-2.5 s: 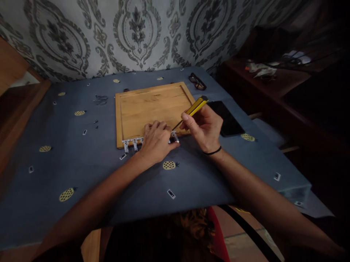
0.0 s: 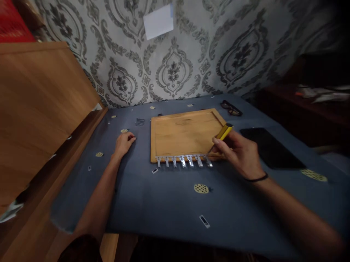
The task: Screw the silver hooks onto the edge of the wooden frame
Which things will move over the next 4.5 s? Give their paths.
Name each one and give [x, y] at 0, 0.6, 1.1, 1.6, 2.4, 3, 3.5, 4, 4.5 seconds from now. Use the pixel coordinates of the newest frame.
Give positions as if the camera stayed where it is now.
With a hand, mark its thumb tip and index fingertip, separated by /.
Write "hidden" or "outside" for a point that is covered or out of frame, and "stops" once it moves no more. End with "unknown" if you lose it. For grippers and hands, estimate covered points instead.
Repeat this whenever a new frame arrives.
small dark screw: hidden hidden hidden hidden [200, 153] [203, 153] [204, 153] [206, 154] [213, 156]
left hand: [134, 138]/[135, 138] [133, 139]/[133, 140] [145, 134]/[144, 136] [197, 149]/[199, 151] [204, 154]/[207, 155] [204, 157]/[208, 158] [204, 157]/[208, 159] [205, 156]/[208, 157] [205, 158]/[207, 161]

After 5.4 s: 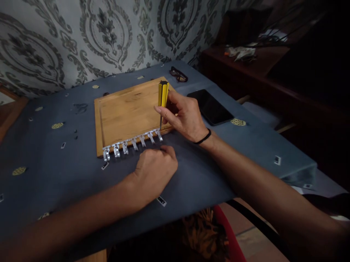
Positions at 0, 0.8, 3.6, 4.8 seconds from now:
left hand: [161, 160]/[164, 147] [159, 166]/[159, 168] [159, 134]/[153, 131] [163, 141]/[155, 132]
right hand: [150, 111]/[163, 114] [151, 111]/[160, 111] [151, 113]/[157, 108] [149, 111]/[163, 115]

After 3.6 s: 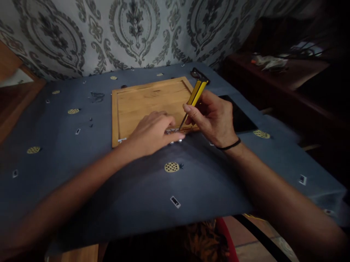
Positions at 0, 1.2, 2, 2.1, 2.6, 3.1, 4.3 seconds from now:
left hand: [180, 134]/[173, 130] [181, 142]/[172, 131] stops
right hand: [180, 111]/[185, 106] [180, 108]/[191, 114] [186, 104]/[189, 108] [185, 104]/[189, 109] [183, 106]/[190, 111] [180, 111]/[189, 114] [180, 107]/[188, 106]

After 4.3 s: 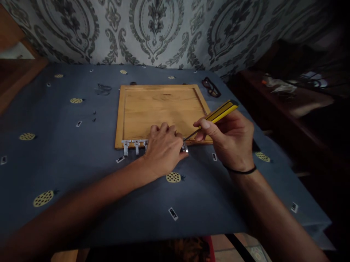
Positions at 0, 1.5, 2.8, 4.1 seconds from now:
yellow and black screwdriver: [213, 119] [223, 114] [212, 116] [213, 121]
right hand: [198, 121]/[204, 120] [214, 116]/[210, 110] [205, 115]/[204, 114] [197, 126]/[202, 120]

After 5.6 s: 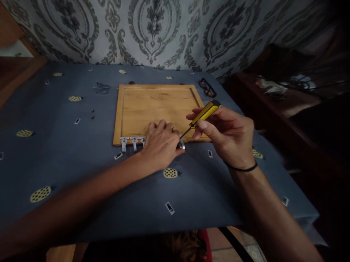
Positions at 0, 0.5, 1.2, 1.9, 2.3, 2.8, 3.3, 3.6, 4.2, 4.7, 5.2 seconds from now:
yellow and black screwdriver: [201, 117] [198, 116] [199, 119] [205, 121] [203, 117] [211, 111] [208, 110] [213, 109] [209, 111] [204, 114] [202, 114]
right hand: [193, 124]/[196, 118] [196, 120]/[191, 114] [192, 124]/[192, 120] [191, 127]/[197, 125] [195, 125]/[192, 117] [203, 112]/[202, 109] [201, 110]/[198, 110] [207, 109]/[203, 108] [199, 113]/[200, 112] [194, 118]/[193, 113] [192, 120]/[190, 115]

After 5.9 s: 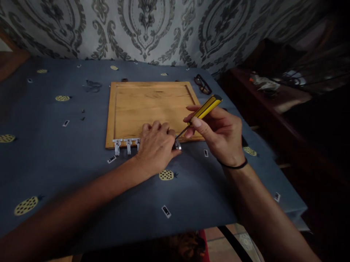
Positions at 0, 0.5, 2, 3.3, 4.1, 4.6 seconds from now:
left hand: [179, 149]/[171, 137] [179, 150]/[172, 137] [178, 150]/[171, 137] [183, 145]/[180, 133] [210, 120]/[220, 118] [212, 115]/[210, 117]
right hand: [188, 121]/[187, 112] [185, 125]/[192, 117] [184, 128]/[194, 123] [182, 122]/[197, 127] [183, 120]/[194, 127] [176, 148]/[178, 146]

